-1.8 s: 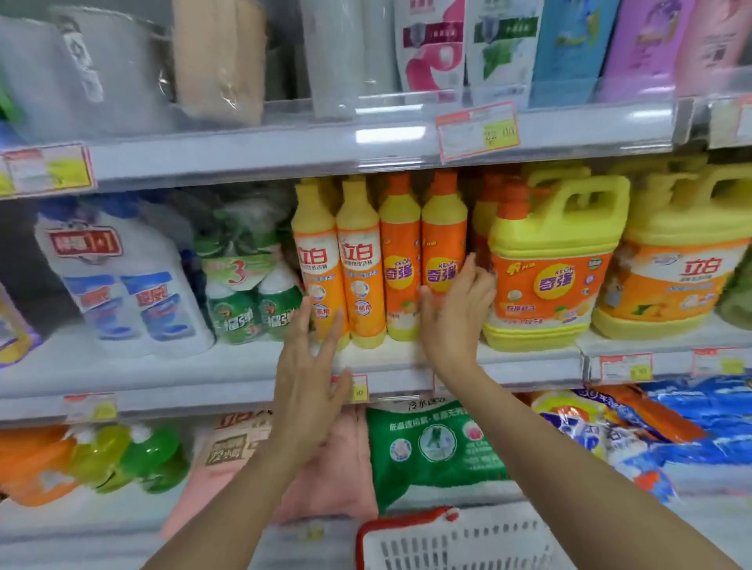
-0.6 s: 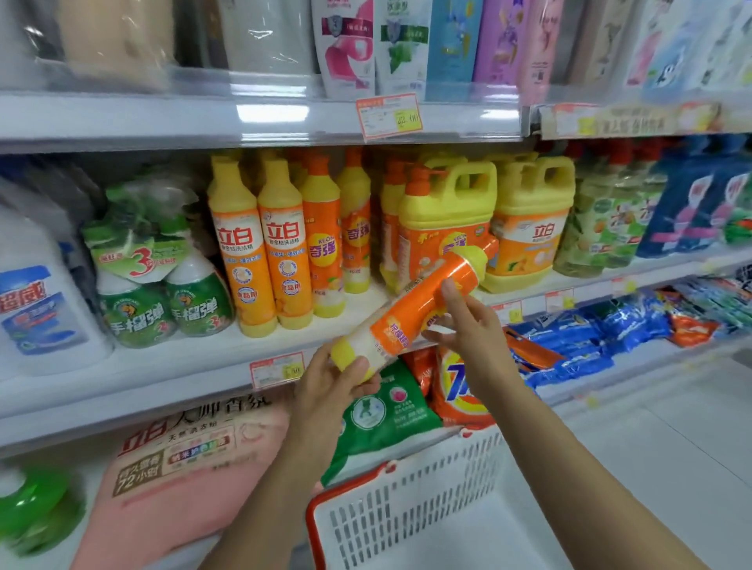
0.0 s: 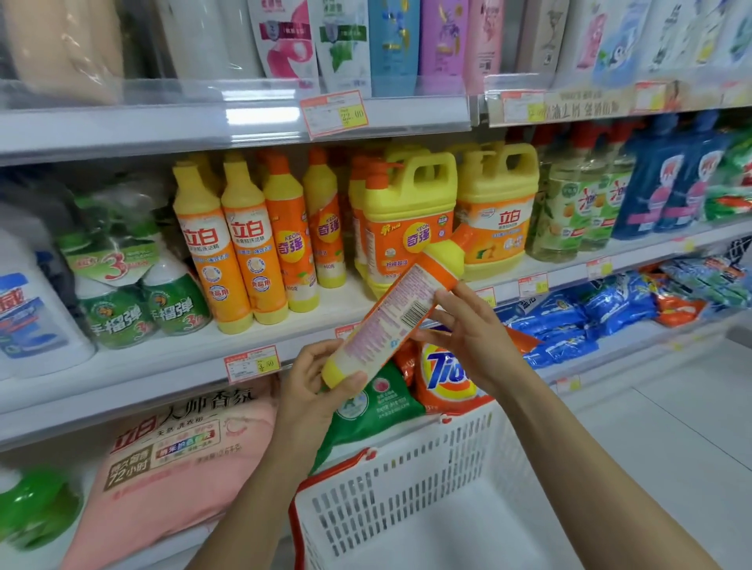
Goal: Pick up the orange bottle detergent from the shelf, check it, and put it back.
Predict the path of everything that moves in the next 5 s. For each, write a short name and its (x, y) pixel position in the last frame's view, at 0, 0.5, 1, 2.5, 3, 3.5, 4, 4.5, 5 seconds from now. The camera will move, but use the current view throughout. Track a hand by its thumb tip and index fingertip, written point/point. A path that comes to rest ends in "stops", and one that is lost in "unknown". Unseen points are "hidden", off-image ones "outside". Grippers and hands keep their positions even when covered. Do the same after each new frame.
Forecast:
orange detergent bottle with red cap: (394, 317) (307, 293) outside hidden hidden hidden hidden hidden hidden
orange detergent bottle with loose label: (324, 221) (324, 221) (324, 221) (322, 214) (324, 227) (342, 241) (370, 322) (382, 344) (395, 420)
left hand: (364, 379)/(345, 347) (330, 364)/(303, 312) outside/(185, 551) (277, 344)/(279, 295) (277, 342)/(278, 295) (285, 329)/(286, 300) (313, 350)/(321, 340) (341, 385)/(330, 370) (373, 482)/(366, 440)
right hand: (432, 290)/(422, 278) (300, 328)/(337, 271) (161, 551)/(185, 499) (313, 195)/(338, 181) (312, 186)/(336, 162) (344, 214)/(377, 198) (424, 289)/(427, 256) (408, 339)/(442, 304) (398, 375)/(400, 360)

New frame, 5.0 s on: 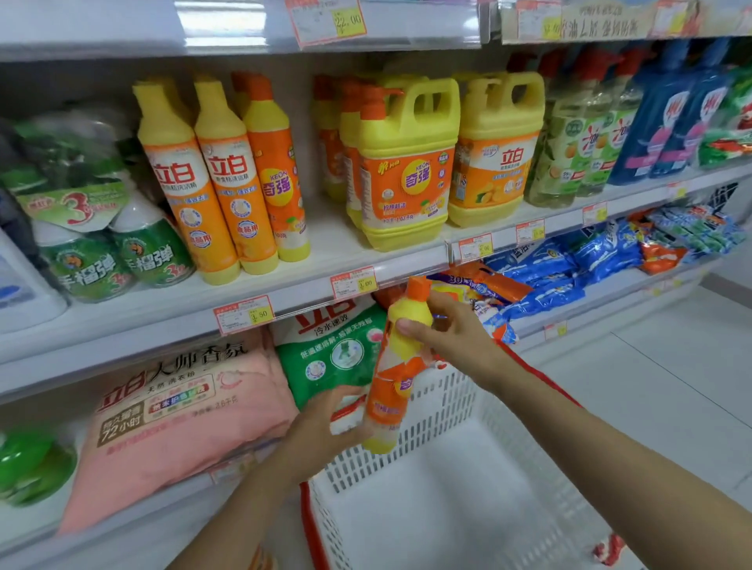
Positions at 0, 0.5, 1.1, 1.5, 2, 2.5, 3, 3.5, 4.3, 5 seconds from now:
orange detergent bottle with red cap: hidden (240, 564) (240, 564) (240, 564) (240, 564) (240, 564) (240, 564) (240, 564) (240, 564) outside
orange detergent bottle with loose label: (397, 367) (375, 478) stops
orange detergent bottle with red cap: (276, 170) (276, 170) (276, 170) (276, 170) (306, 178) (361, 271) (379, 312) (322, 341) (239, 435) (253, 514)
left hand: (377, 426)/(367, 388) (325, 466)/(314, 413) (313, 439)/(314, 402) (243, 297)/(239, 236) (253, 289)/(241, 236) (295, 297)/(315, 304) (343, 368)/(339, 338) (278, 390)/(287, 370) (196, 527)/(190, 491) outside/(225, 551)
right hand: (401, 321)/(401, 307) (363, 483)/(368, 443) (367, 456)/(372, 422) (293, 208)/(305, 197) (285, 179)/(313, 172) (391, 226)/(385, 231) (417, 255)/(409, 240) (379, 262)/(377, 265) (222, 403)/(232, 383) (231, 516)/(236, 488)

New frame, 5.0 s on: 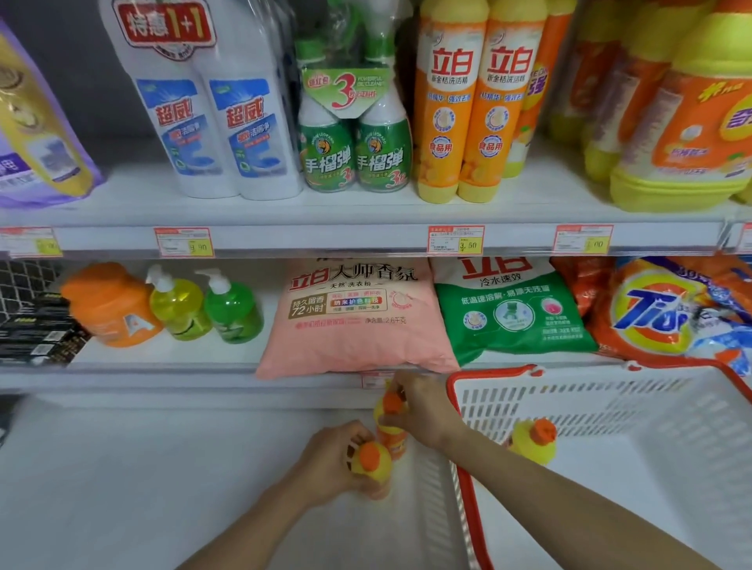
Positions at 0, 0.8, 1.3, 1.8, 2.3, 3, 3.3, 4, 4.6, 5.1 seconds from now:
orange detergent bottle with red cap: (537, 94) (537, 94) (529, 85) (628, 107) (636, 199) (581, 264) (523, 286) (352, 416) (364, 402) (364, 402)
left hand: (382, 491)/(376, 447) (385, 249)/(394, 219) (467, 215)/(480, 149) (485, 214)/(487, 167) (543, 235)/(542, 249) (496, 273)/(505, 297) (441, 299)/(459, 326) (317, 429)/(336, 402) (331, 404)/(343, 387) (455, 208)/(480, 149)
right hand: (384, 420)/(394, 399) (473, 184)/(481, 180) (531, 49)/(564, 34) (639, 87)/(665, 86) (745, 165)/(697, 163) (730, 213)/(697, 213) (652, 218)/(635, 214) (339, 395)/(344, 377) (357, 361)/(359, 348) (546, 85)/(557, 80)

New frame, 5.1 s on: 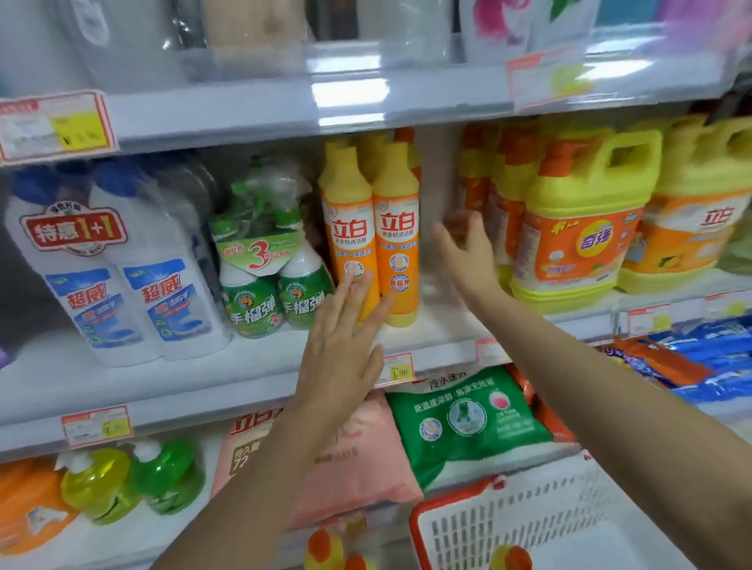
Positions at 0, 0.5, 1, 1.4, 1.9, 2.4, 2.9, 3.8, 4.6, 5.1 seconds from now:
orange detergent bottle with red cap: (411, 165) (416, 195) (482, 220) (537, 322) (533, 393) (504, 411) (541, 252) (428, 207) stops
left hand: (378, 342)/(389, 290) (401, 320)/(398, 275) (410, 327)/(406, 285) (431, 340)/(472, 369) (458, 448)/(433, 394) (411, 452)/(420, 422) (422, 334)/(418, 282) (415, 328)/(407, 278) (316, 552)/(324, 515) (326, 549)/(320, 531)
right hand: (436, 225)/(445, 218) (409, 202)/(423, 193) (461, 235)/(491, 207) (540, 312)/(522, 296) (583, 330)/(573, 315) (535, 337)/(534, 303) (518, 262)/(592, 203) (415, 235)/(439, 193) outside/(346, 528) (361, 549)/(362, 527)

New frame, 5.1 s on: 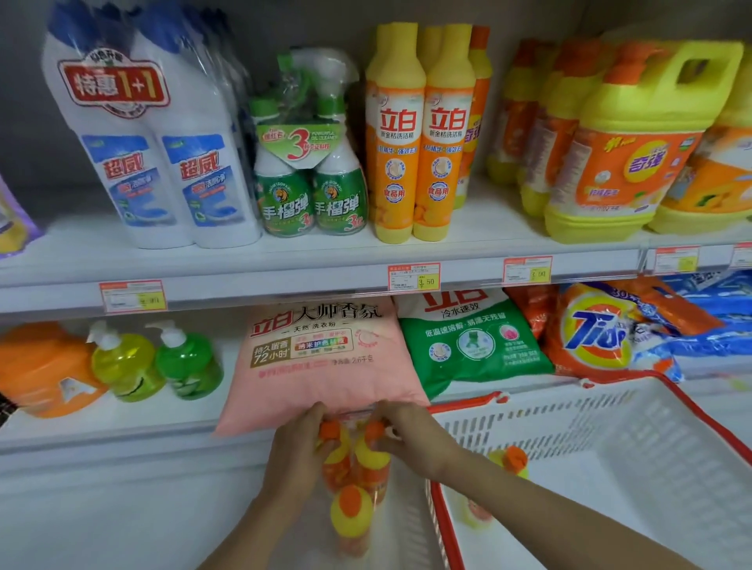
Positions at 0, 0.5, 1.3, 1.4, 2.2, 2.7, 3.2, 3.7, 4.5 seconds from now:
orange detergent bottle with red cap: (372, 461) (477, 333) (543, 130) (523, 128) (481, 143) (493, 64) stops
orange detergent bottle with red cap: (335, 455) (377, 359) (478, 227) (477, 226) (468, 221) (508, 186) (539, 132) (495, 142) (492, 136)
left hand: (338, 438)/(335, 422) (371, 291)/(365, 264) (451, 153)/(460, 114) (452, 152)/(458, 115) (452, 142)/(454, 113) (505, 90)/(506, 54) (479, 170)/(478, 106) (456, 202)/(468, 129) (336, 559)/(339, 495)
right hand: (372, 439)/(373, 423) (491, 243)/(489, 240) (576, 66)/(582, 59) (555, 64)/(562, 55) (481, 68)/(502, 45) (496, 190)/(501, 115) (541, 113)/(574, 56) (497, 116)/(523, 77) (350, 523)/(343, 483)

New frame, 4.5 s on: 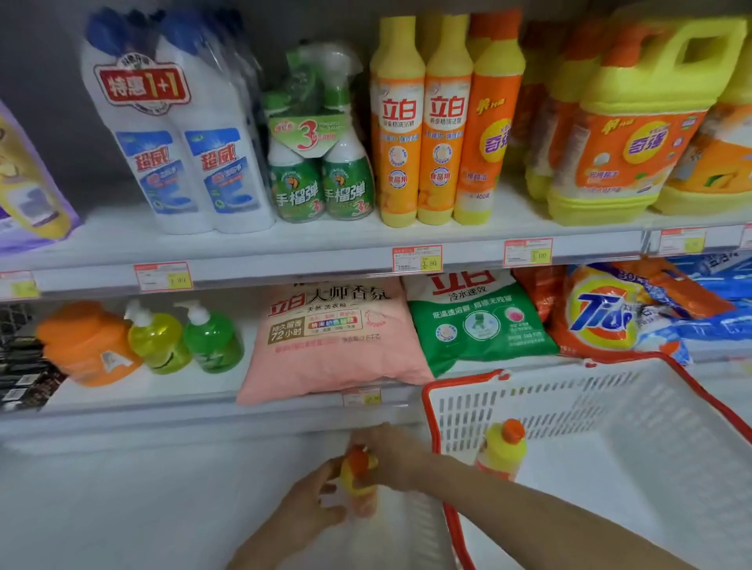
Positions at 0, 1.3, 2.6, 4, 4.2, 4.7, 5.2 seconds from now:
orange detergent bottle with red cap: (360, 482) (593, 106) (535, 122) stops
orange detergent bottle with yellow cap: (397, 123) (397, 123) (397, 137) (428, 264) (407, 253) (320, 284) (317, 311)
left hand: (345, 515)/(348, 461) (486, 228)/(495, 159) (418, 152)/(387, 134) (388, 331)/(348, 284) (360, 306)/(335, 282) (283, 297)/(260, 273) (305, 372)/(285, 330)
right hand: (356, 483)/(351, 449) (575, 114)/(635, 52) (463, 152)/(480, 102) (482, 229)/(481, 218) (479, 213)/(478, 207) (393, 269)/(386, 273) (339, 281)/(383, 236)

